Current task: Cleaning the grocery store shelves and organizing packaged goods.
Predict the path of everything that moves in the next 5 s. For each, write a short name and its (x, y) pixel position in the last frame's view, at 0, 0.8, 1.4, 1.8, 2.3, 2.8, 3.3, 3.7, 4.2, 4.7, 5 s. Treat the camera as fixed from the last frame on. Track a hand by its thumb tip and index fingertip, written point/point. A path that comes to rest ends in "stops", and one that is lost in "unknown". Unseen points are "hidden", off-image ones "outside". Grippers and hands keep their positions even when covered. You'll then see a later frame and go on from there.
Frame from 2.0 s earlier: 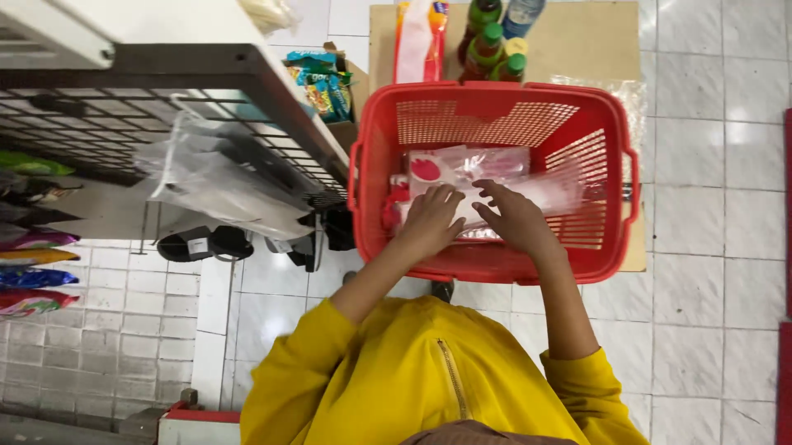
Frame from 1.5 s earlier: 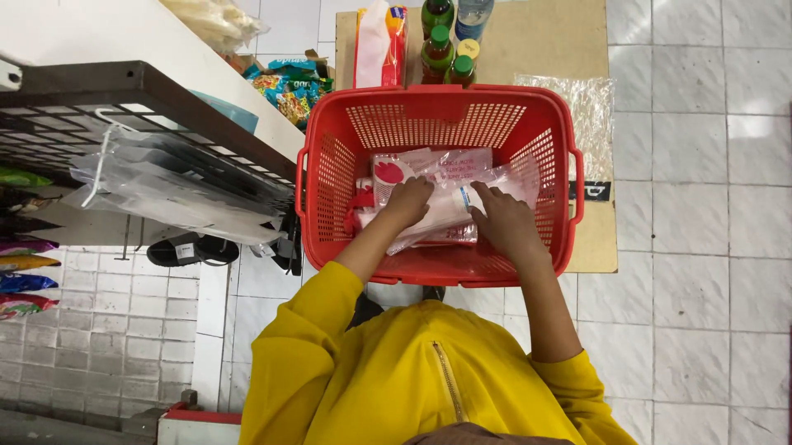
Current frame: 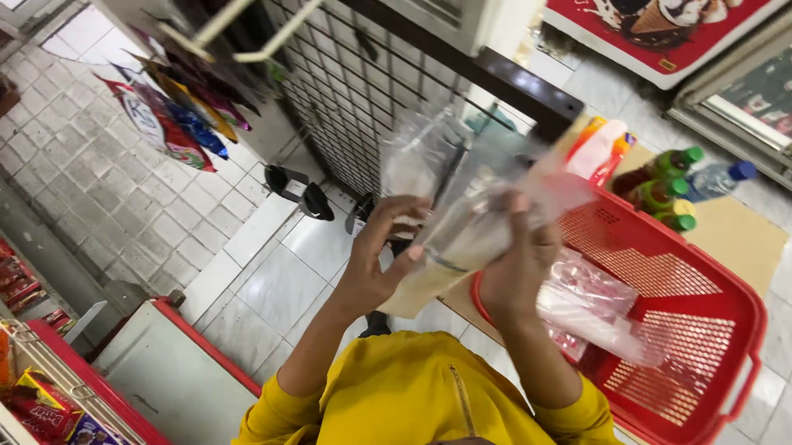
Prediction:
clear packet of white strips: (464, 241) (397, 196) (408, 178) (408, 178) (408, 178) (408, 178) (408, 178) (408, 178) hidden hidden hidden
clear packet of white strips: (594, 324) (594, 324) (594, 324) (594, 324) (564, 304) (643, 309) (680, 290) (556, 250) (379, 198) (377, 166) (386, 164)
left hand: (423, 240)/(429, 197) (395, 121)/(400, 122) (400, 151)/(377, 124) (576, 296)/(598, 285) (584, 304)/(590, 296) (620, 312)/(627, 300) (655, 282)/(648, 287) (508, 258)/(520, 257) (369, 159)/(382, 158) (369, 120)/(381, 116) (382, 126)/(386, 117)
right hand: (521, 199)/(517, 196) (417, 146)/(394, 156) (490, 206)/(499, 195) (647, 296)/(649, 299) (654, 344)/(665, 333) (713, 327)/outside outside (634, 190)/(638, 183) (390, 163)/(386, 170) (396, 136)/(396, 131) (402, 143)/(412, 133)

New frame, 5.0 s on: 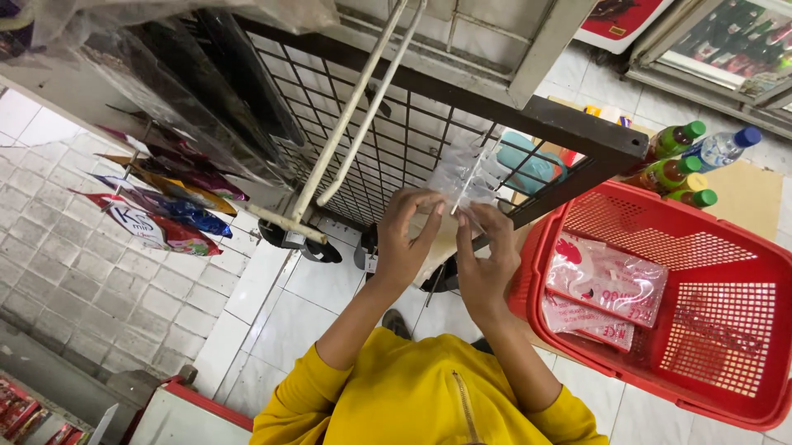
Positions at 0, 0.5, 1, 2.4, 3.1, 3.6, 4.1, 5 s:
clear packet of white strips: (443, 235) (452, 220) (451, 219) (452, 224) (432, 237) stops
left hand: (439, 204)/(443, 194) (436, 213)/(439, 201) (420, 196)/(426, 184) (434, 231)/(434, 218) (524, 301)/(519, 283) (602, 296)/(597, 286) (637, 324)/(627, 299) (679, 363)/(678, 342)
right hand: (463, 215)/(475, 205) (480, 229)/(509, 209) (499, 211)/(505, 203) (477, 224)/(489, 225) (576, 247)/(578, 246) (624, 304)/(620, 276) (638, 326)/(625, 294) (720, 361)/(713, 327)

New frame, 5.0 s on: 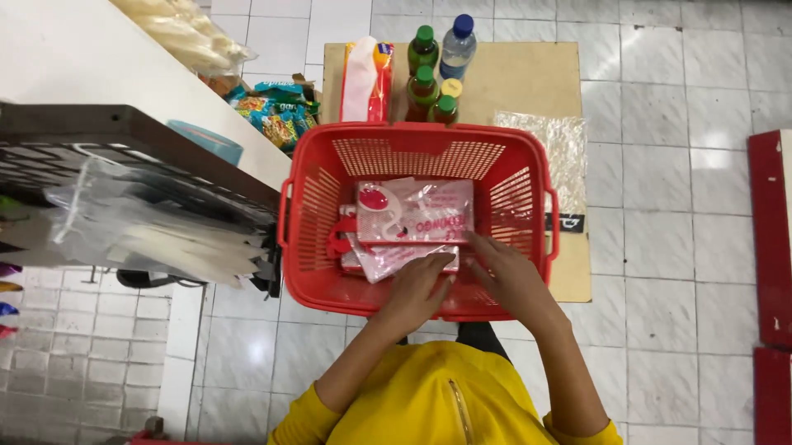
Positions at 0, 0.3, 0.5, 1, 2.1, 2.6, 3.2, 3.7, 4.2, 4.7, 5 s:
flamingo mesh zipper pouch: (415, 211) (415, 211) (415, 211) (415, 211) (405, 213) (407, 215) (482, 251) (481, 291) (428, 372) (320, 439) outside
olive-brown cleaning cloth: hidden (535, 264) (535, 264) (521, 277) (421, 206) (452, 204) (493, 295) (511, 346) (446, 433) outside outside
left hand: (452, 280)/(455, 258) (509, 271)/(506, 249) (529, 258)/(520, 242) (532, 254)/(518, 240) (377, 218)/(362, 208) (400, 218)/(401, 206) (462, 314)/(447, 273) (482, 343)/(454, 319) outside/(392, 382) outside outside
right hand: (477, 265)/(462, 233) (559, 215)/(555, 197) (544, 242)/(539, 223) (521, 257)/(514, 241) (448, 202)/(428, 167) (461, 194)/(462, 150) (506, 330)/(461, 295) (527, 394)/(484, 353) outside/(428, 440) outside outside

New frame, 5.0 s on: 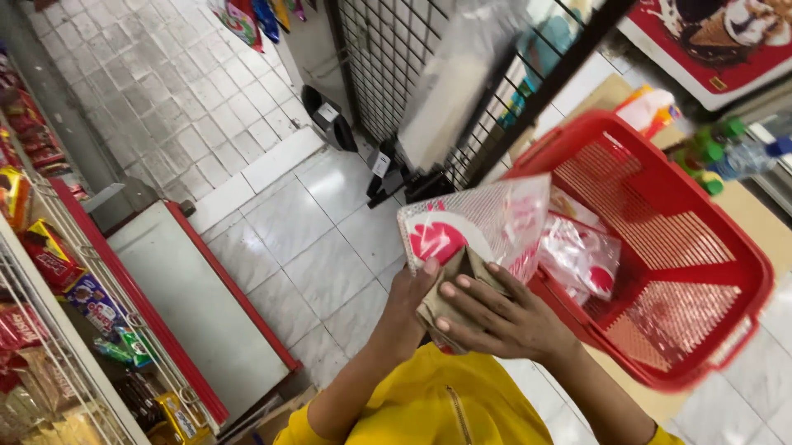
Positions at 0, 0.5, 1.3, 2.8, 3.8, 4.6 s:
flamingo mesh zipper pouch: (476, 241) (409, 111) (384, 60) outside (403, 4) outside
olive-brown cleaning cloth: (460, 294) (428, 173) (456, 142) (525, 74) (390, 22) (428, 124)
left hand: (427, 253)/(463, 265) (361, 142)/(394, 162) (354, 110)/(360, 70) outside (348, 37)/(403, 48) outside
right hand: (471, 323)/(435, 316) (419, 190)/(413, 170) (455, 158)/(464, 132) (537, 69)/(522, 78) (354, 55)/(381, 1) (416, 124)/(412, 106)

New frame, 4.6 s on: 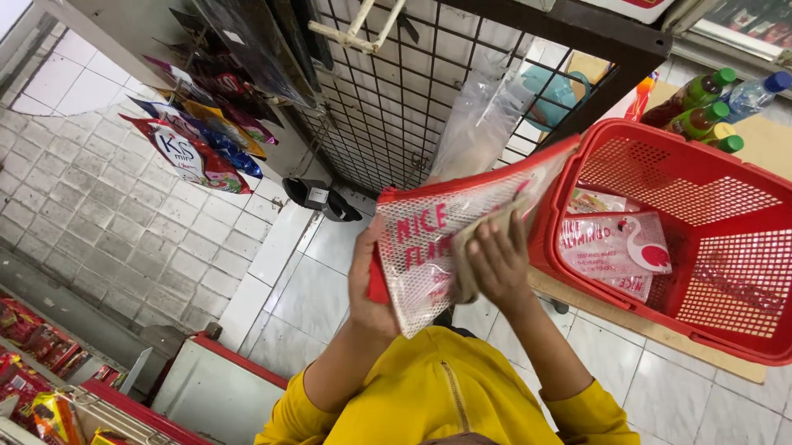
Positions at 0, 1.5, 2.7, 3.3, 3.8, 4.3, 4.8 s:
flamingo mesh zipper pouch: (464, 235) (483, 229) (493, 232) (472, 270) (457, 289) (473, 277) (482, 236)
olive-brown cleaning cloth: (485, 250) (492, 251) (527, 244) (540, 209) (487, 232) (518, 241) (561, 224)
left hand: (375, 211)/(421, 194) (465, 244)/(482, 194) (491, 289)/(513, 209) (489, 245)/(474, 202) (460, 232)/(470, 230) (478, 246)/(499, 212) (459, 220)/(471, 179)
right hand: (469, 250)/(462, 238) (458, 280)/(465, 229) (515, 242)/(469, 264) (510, 223)/(521, 216) (476, 243)/(476, 189) (488, 259)/(491, 203) (533, 216)/(530, 223)

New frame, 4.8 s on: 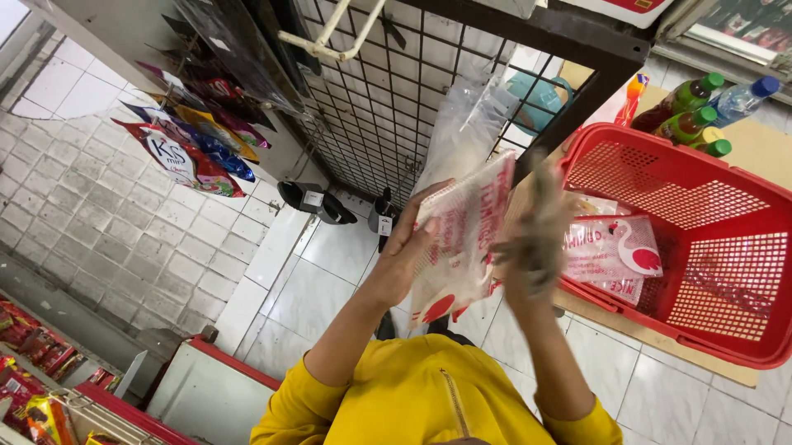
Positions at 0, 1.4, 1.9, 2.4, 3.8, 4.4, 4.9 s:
flamingo mesh zipper pouch: (460, 241) (436, 194) (429, 212) (427, 218) (733, 289) (786, 295) (753, 289)
olive-brown cleaning cloth: (540, 229) (456, 272) (464, 265) (460, 268) (778, 331) (734, 324) (701, 318)
left hand: (437, 225)/(451, 184) (385, 248)/(412, 208) (427, 278)/(445, 278) (392, 255)/(443, 245) (699, 310)/(702, 290) (772, 319)/(756, 288) (751, 322)/(726, 285)
right hand: (513, 221)/(510, 228) (432, 268)/(446, 228) (432, 323)/(440, 251) (436, 304)/(442, 249) outside outside outside

